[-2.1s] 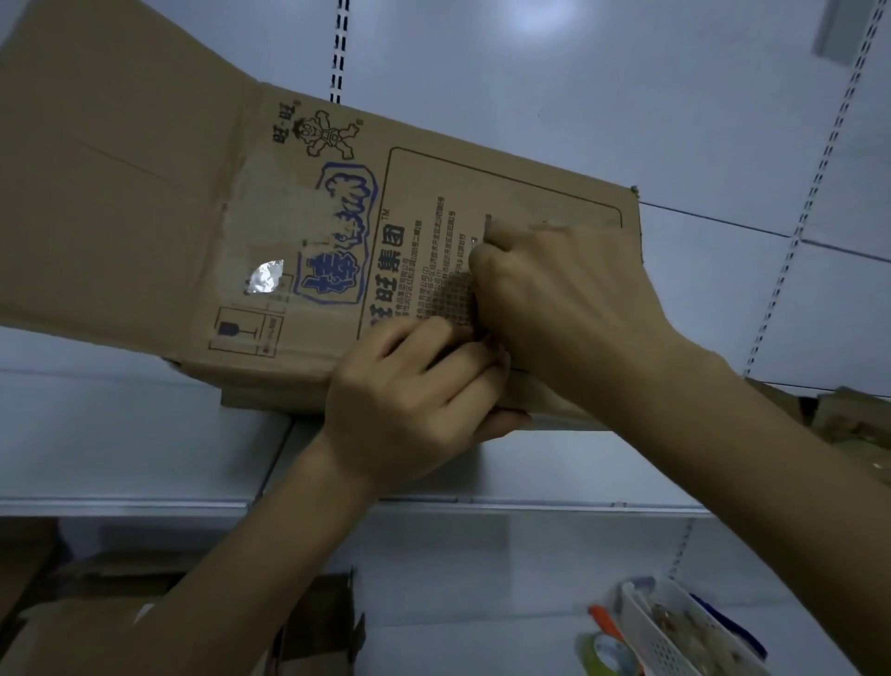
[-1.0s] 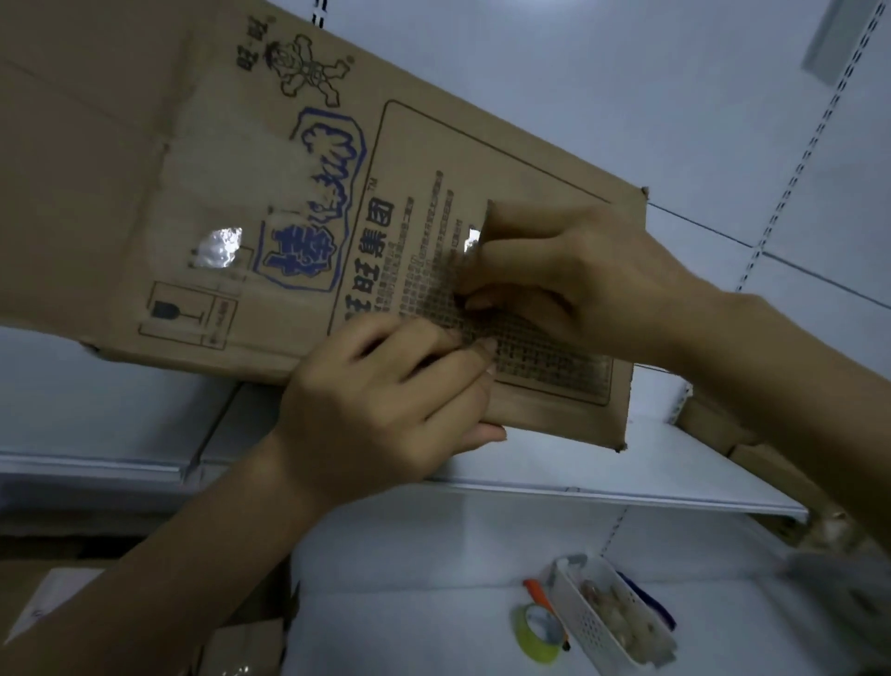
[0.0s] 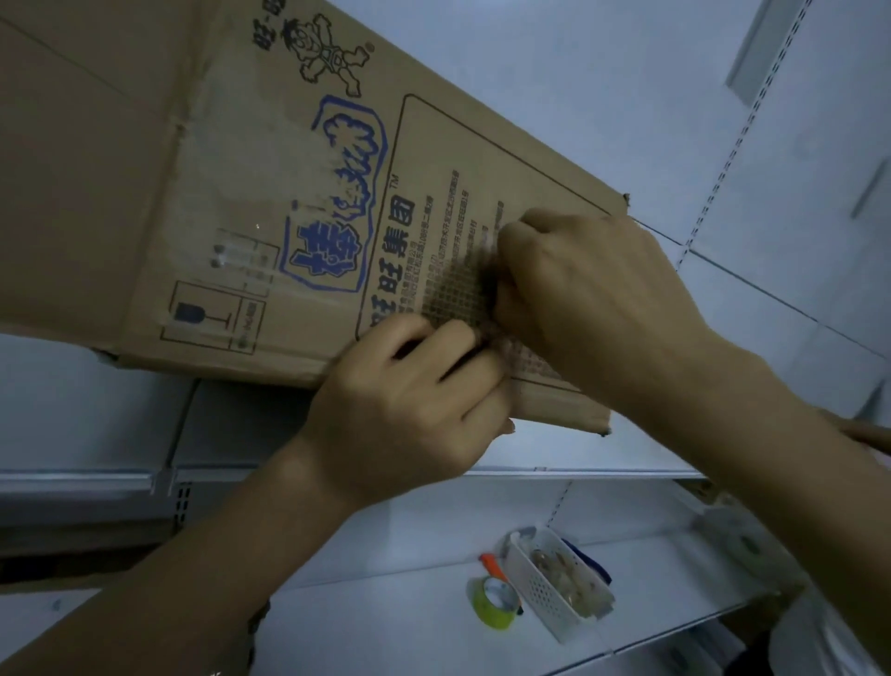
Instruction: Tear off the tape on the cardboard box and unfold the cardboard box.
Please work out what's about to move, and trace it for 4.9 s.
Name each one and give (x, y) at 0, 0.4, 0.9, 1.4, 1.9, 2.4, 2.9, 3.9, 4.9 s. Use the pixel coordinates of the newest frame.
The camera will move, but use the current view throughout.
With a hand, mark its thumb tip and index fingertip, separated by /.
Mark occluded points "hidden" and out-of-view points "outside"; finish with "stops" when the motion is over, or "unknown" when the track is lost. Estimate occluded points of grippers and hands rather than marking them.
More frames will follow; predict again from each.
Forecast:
brown printed cardboard box: (327, 223) (334, 222) (334, 237) (330, 249) (331, 254) (374, 250) (473, 360) (399, 498) (338, 447)
strip of clear packing tape: (522, 262) (543, 272) (545, 244) (528, 273) (508, 281) (292, 489) stops
left hand: (503, 379)/(475, 375) (512, 383)/(481, 384) (501, 382)/(490, 391) (498, 398)/(488, 396) (487, 408)/(469, 411) (517, 429)/(471, 303) (626, 487)/(286, 289) unknown
right hand: (506, 268)/(516, 279) (494, 303)/(508, 288) (533, 285)/(518, 330) (498, 311)/(505, 270) (490, 288)/(483, 248) (571, 363)/(586, 315) (541, 452)/(602, 341) (540, 536)/(599, 445) (435, 400)/(448, 356)

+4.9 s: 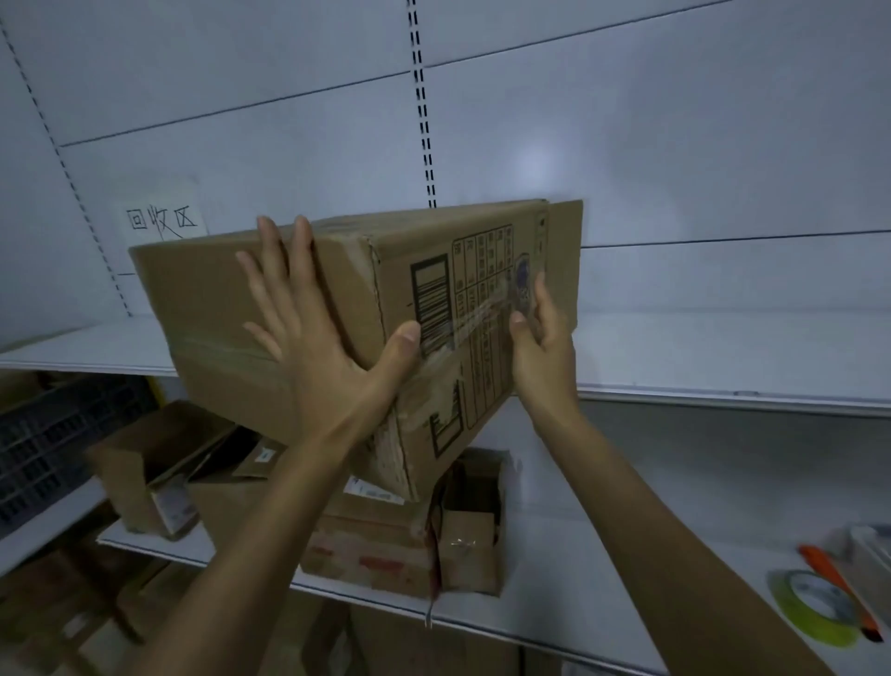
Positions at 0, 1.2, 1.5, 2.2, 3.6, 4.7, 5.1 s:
brown printed cardboard box: (376, 328) (449, 311) (471, 319) (356, 315) (376, 314) (366, 314) (350, 315)
strip of clear packing tape: (425, 383) (563, 399) (566, 416) (651, 353) (576, 311) (517, 371) (523, 366)
left hand: (416, 306)/(296, 217) (544, 272)/(438, 227) (518, 275)/(464, 202) (502, 292)/(468, 205) (504, 285)/(472, 208) (493, 289)/(478, 213) (498, 361)/(488, 240)
right hand: (516, 309)/(537, 270) (634, 452)/(629, 469) (655, 499)/(634, 508) (679, 336)/(682, 335) (605, 307)/(578, 290) (522, 381)/(522, 394) (543, 359)/(538, 367)

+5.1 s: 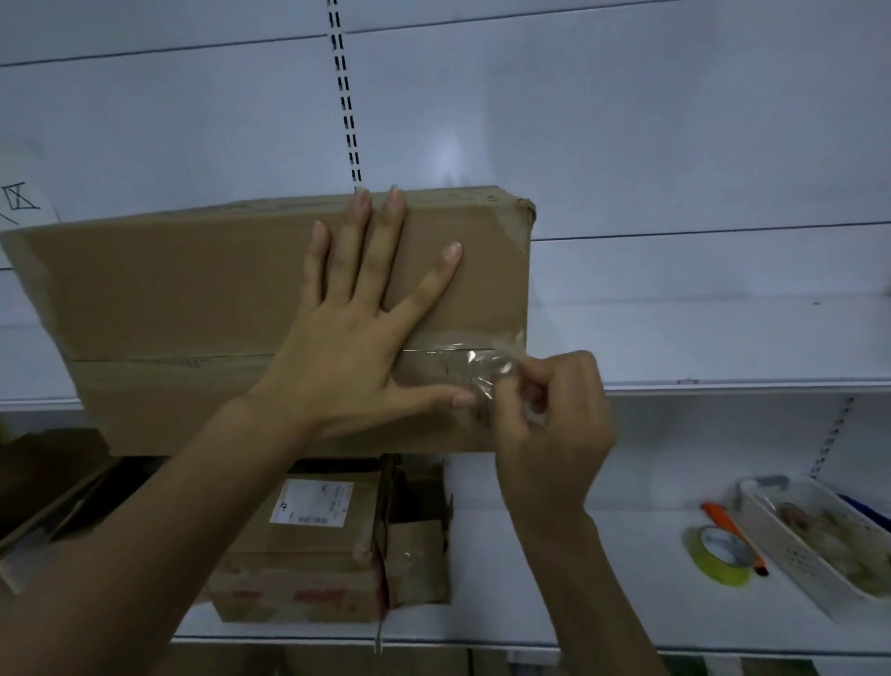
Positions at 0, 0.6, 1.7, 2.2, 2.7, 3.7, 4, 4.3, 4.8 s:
brown printed cardboard box: (285, 328) (261, 328) (349, 342) (347, 342) (387, 335) (363, 325) (393, 333) (403, 335) (418, 331)
strip of clear packing tape: (490, 374) (510, 368) (593, 363) (607, 355) (496, 385) (409, 346) (205, 401) (288, 398) (278, 377)
left hand: (474, 373)/(455, 232) (466, 377)/(440, 228) (545, 379)/(572, 241) (471, 445)/(448, 329) (494, 403)/(459, 325) (435, 353)/(423, 376) (140, 416)/(158, 407) (259, 386)/(203, 401) (250, 382)/(245, 357)
right hand: (520, 367)/(515, 377) (514, 382)/(559, 349) (596, 371)/(610, 352) (639, 336)/(645, 373) (482, 438)/(499, 461) (496, 359)/(485, 315) (488, 373)/(485, 320) (421, 406)/(445, 336) (370, 413)/(375, 340)

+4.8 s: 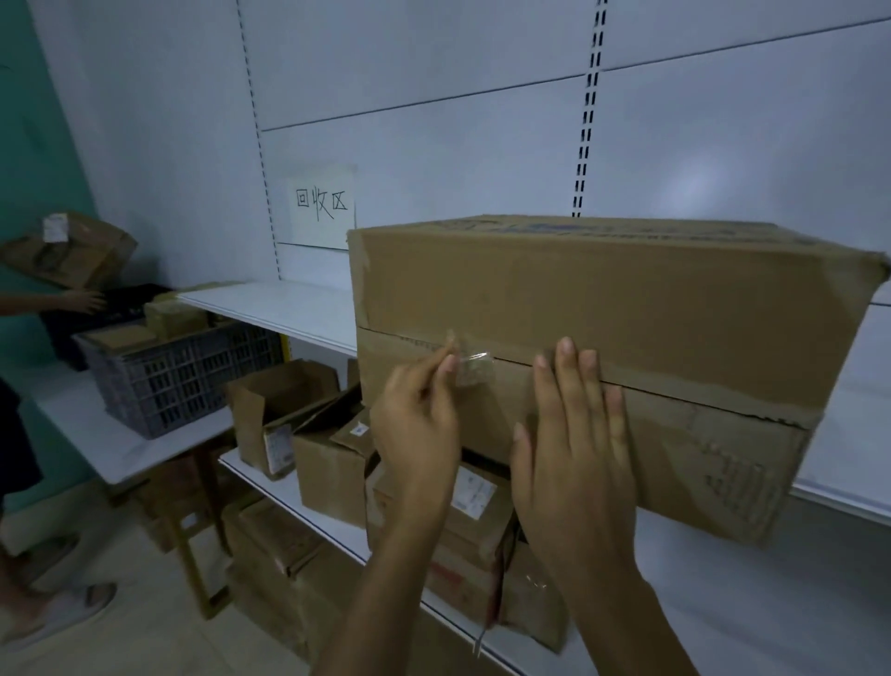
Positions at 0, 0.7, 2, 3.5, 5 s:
brown printed cardboard box: (599, 355) (745, 383) (809, 393) outside (705, 342)
strip of clear packing tape: (466, 362) (392, 349) (354, 327) (318, 390) hidden
left hand: (446, 359)/(448, 339) (388, 331)/(385, 336) (372, 315)/(348, 303) (343, 350)/(355, 334) unknown
right hand: (532, 416)/(555, 354) (475, 370)/(512, 334) (347, 324)/(387, 304) (384, 346)/(420, 333) unknown

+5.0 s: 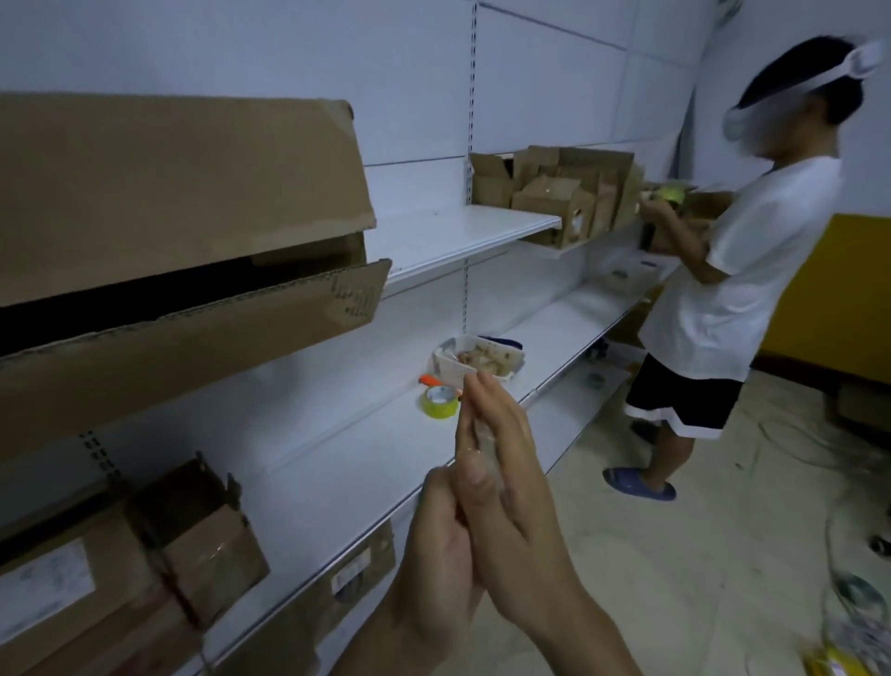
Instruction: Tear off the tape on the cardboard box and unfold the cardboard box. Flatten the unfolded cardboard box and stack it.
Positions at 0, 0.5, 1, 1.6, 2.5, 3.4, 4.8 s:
brown printed cardboard box: (174, 251) (174, 251) (174, 251) (174, 251) (174, 251) (174, 251) (128, 304)
strip of clear packing tape: hidden hidden (500, 310) (533, 286) (492, 359) hidden hidden

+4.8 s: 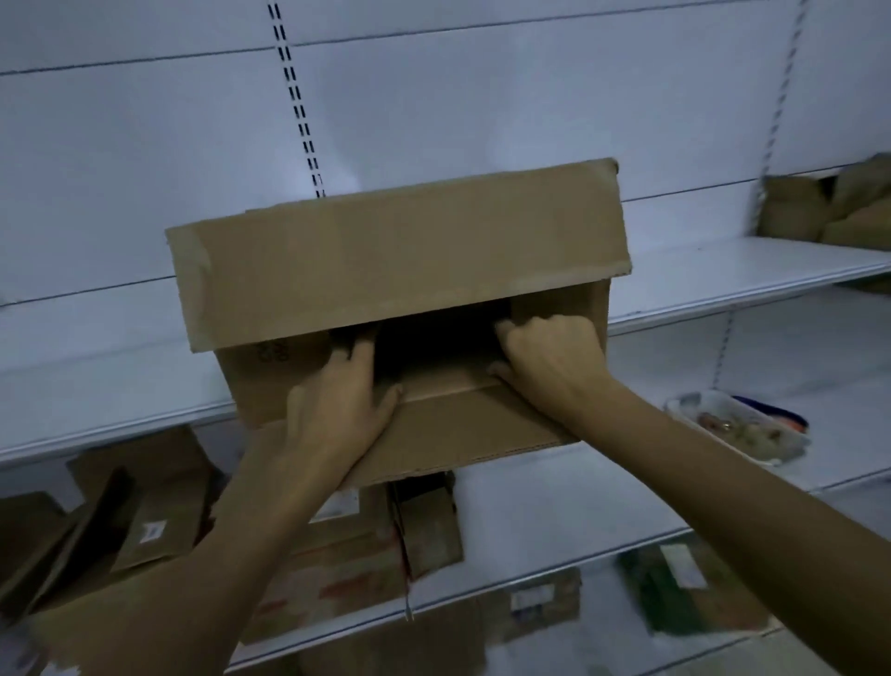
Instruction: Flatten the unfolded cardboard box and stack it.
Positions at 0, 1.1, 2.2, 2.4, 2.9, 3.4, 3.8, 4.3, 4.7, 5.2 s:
brown printed cardboard box: (411, 314) (504, 298) (503, 353) (458, 362) (224, 416) outside outside outside outside outside
left hand: (397, 375)/(365, 334) (263, 425)/(291, 351) (283, 503)/(331, 447) (246, 537)/(259, 433) outside outside outside outside outside outside
right hand: (482, 356)/(505, 338) (664, 341)/(670, 328) (466, 487)/(439, 421) (348, 489)/(325, 436) (166, 588)/(81, 444) (111, 536)/(25, 502) outside outside outside outside

